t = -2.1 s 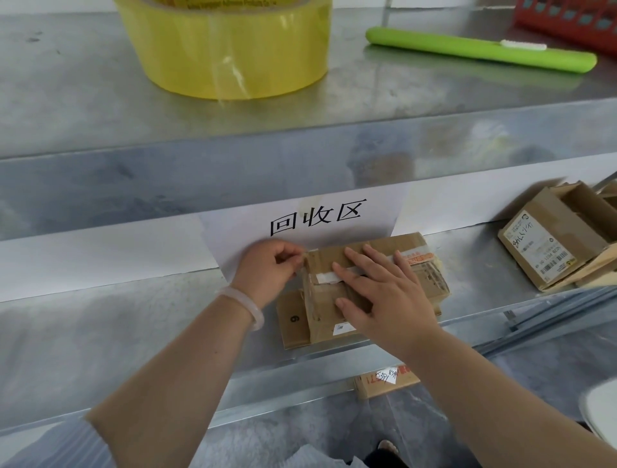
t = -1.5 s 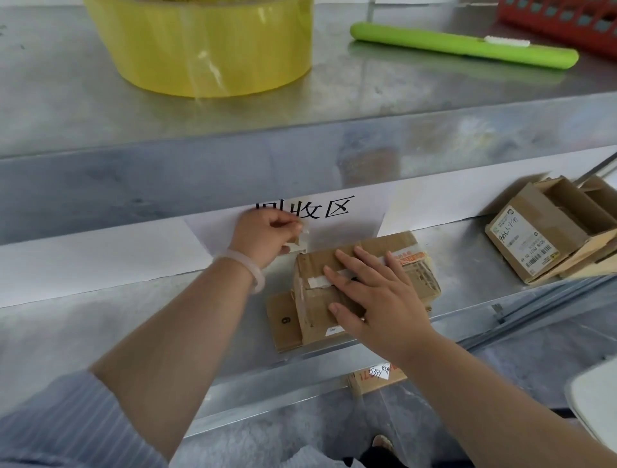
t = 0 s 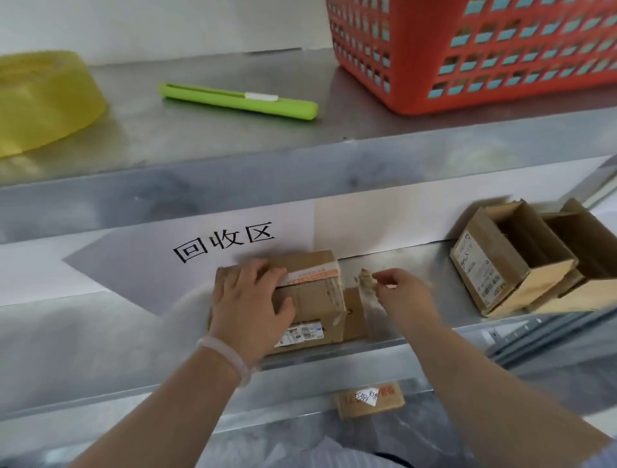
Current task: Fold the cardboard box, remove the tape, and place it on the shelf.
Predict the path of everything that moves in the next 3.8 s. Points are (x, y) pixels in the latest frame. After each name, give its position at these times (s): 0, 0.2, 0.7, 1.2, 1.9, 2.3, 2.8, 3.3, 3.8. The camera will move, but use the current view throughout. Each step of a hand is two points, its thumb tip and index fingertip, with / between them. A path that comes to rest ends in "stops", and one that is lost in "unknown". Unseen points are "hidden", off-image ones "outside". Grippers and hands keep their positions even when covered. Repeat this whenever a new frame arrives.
crumpled clear tape strip: (367, 288) (372, 289) (386, 293) (403, 299) stops
crumpled clear tape strip: (335, 292) (335, 292) (335, 292) (335, 292) (341, 309) (342, 308) (337, 297) (340, 276) (345, 281)
left hand: (290, 297)/(284, 270) (311, 289)/(300, 256) (312, 295)/(298, 270) (312, 295)/(298, 267) stops
right hand: (377, 280)/(373, 275) (365, 272)/(355, 265) (335, 259)/(326, 252) (335, 252)/(336, 256) (339, 315)/(349, 317) (342, 317)/(344, 323) (357, 271)/(362, 268) (338, 262)/(335, 261) (342, 271)/(340, 273)

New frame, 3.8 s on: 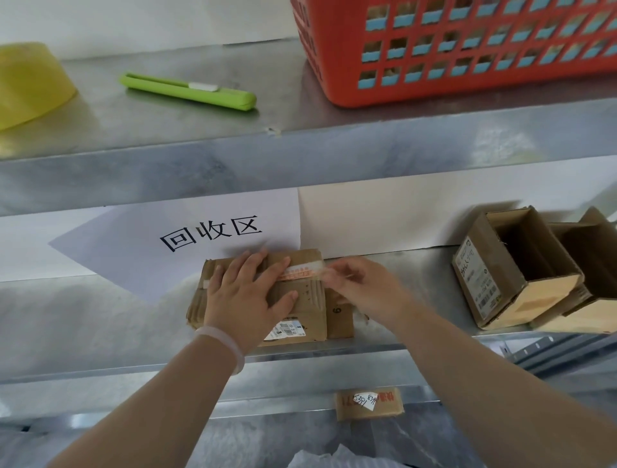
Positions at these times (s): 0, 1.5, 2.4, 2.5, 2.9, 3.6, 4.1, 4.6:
crumpled clear tape strip: (325, 280) (329, 296) (327, 279) (326, 276) (326, 274) (326, 274) (328, 283) (327, 277)
left hand: (292, 291)/(285, 259) (292, 313)/(291, 281) (293, 293)/(294, 267) stops
right hand: (323, 269)/(323, 272) (321, 254)/(318, 258) (333, 251)/(326, 257) (331, 244)/(325, 254) (331, 251)/(321, 245) (328, 246)/(330, 241) (325, 267)/(321, 265) (331, 253)/(325, 263)

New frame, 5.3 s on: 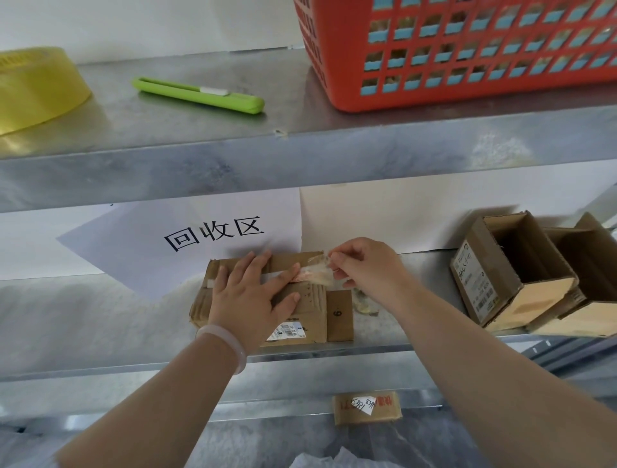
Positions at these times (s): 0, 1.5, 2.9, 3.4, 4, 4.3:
crumpled clear tape strip: (320, 272) (284, 271) (269, 280) (269, 278) (273, 281) (242, 267)
left hand: (294, 292)/(296, 264) (282, 269)/(281, 277) (257, 281)/(267, 281) (258, 261)/(267, 252) (274, 274)/(270, 275) (238, 260)/(237, 266)
right hand: (333, 252)/(328, 253) (298, 268)/(283, 259) (289, 295)/(284, 281) (289, 296)/(285, 291) (290, 293)/(286, 284) (290, 293)/(286, 283)

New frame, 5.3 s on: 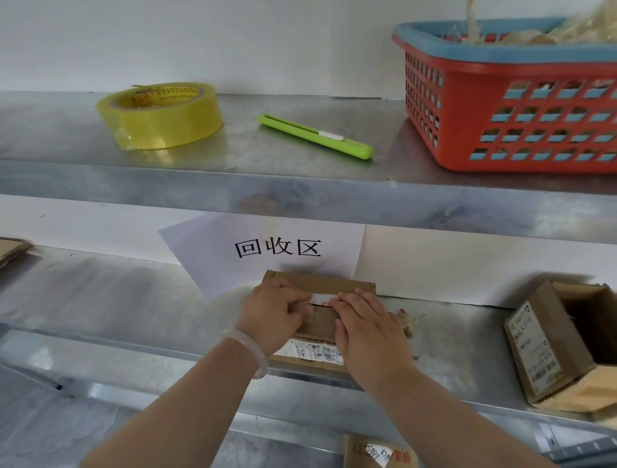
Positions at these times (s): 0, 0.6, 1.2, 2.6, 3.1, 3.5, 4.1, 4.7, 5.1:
small brown cardboard box: (316, 323) (315, 325) (315, 324) (306, 318) (302, 318) (299, 319) stops
crumpled clear tape strip: (303, 307) (291, 293) (292, 299) (263, 290) (252, 293) (255, 298) (249, 298) (250, 308) (238, 300)
left hand: (309, 303)/(310, 287) (278, 291)/(292, 279) (297, 294)/(293, 289) (269, 287)/(266, 292) (245, 290)/(245, 293) (263, 290)/(259, 286) (248, 291)/(242, 292) (248, 306)/(246, 299) (237, 299)/(235, 297)
right hand: (338, 320)/(335, 309) (338, 321)/(335, 309) (338, 321)/(335, 310) (320, 331)/(302, 301) (322, 316)/(301, 294) (279, 304)/(285, 285) (282, 305)/(289, 290) stops

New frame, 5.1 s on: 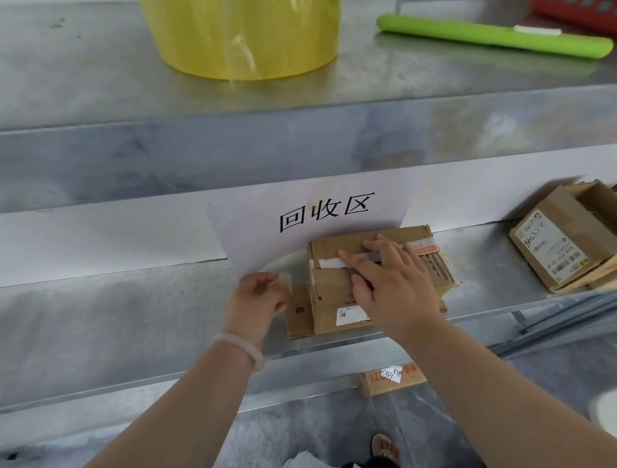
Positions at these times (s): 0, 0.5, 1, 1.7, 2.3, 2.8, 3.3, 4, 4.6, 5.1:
small brown cardboard box: (372, 282) (373, 283) (399, 282) (396, 276) (385, 276) (383, 278) (384, 275) (376, 264) (382, 290) (362, 328)
crumpled clear tape strip: (284, 284) (334, 243) (435, 230) (476, 251) (470, 249) hidden hidden hidden hidden hidden
left hand: (283, 282)/(279, 281) (330, 251)/(331, 241) (391, 253)/(396, 218) (352, 268)/(365, 246) (335, 270)/(332, 248) (324, 259)/(323, 252) (338, 281)/(342, 251) (341, 260)/(315, 221) (302, 274)/(320, 270) (353, 350)/(326, 309)
right hand: (358, 273)/(346, 257) (355, 262)/(343, 246) (434, 233)/(439, 230) (472, 249)/(481, 250) (474, 240)/(467, 242) (459, 240)/(452, 248) (429, 285)/(416, 226) (409, 261)/(414, 222) (456, 231)/(428, 255) (402, 316)/(406, 298)

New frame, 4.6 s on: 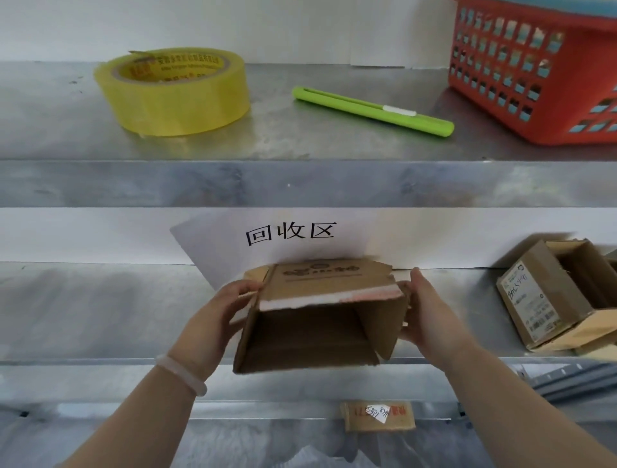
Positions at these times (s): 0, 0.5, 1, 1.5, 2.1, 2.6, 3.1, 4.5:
small brown cardboard box: (323, 314) (315, 349) (302, 350) (307, 350) (310, 350) (281, 366) (64, 438) outside
left hand: (249, 286)/(267, 286) (296, 368)/(286, 326) (292, 361)/(282, 333) (293, 361)/(283, 331) (289, 360)/(279, 321) (250, 388)/(220, 352) outside outside
right hand: (407, 269)/(379, 288) (356, 345)/(366, 328) (335, 350)/(342, 312) (348, 349)/(377, 302) (361, 349)/(377, 316) (320, 365)/(330, 310) (117, 415)/(142, 345) outside

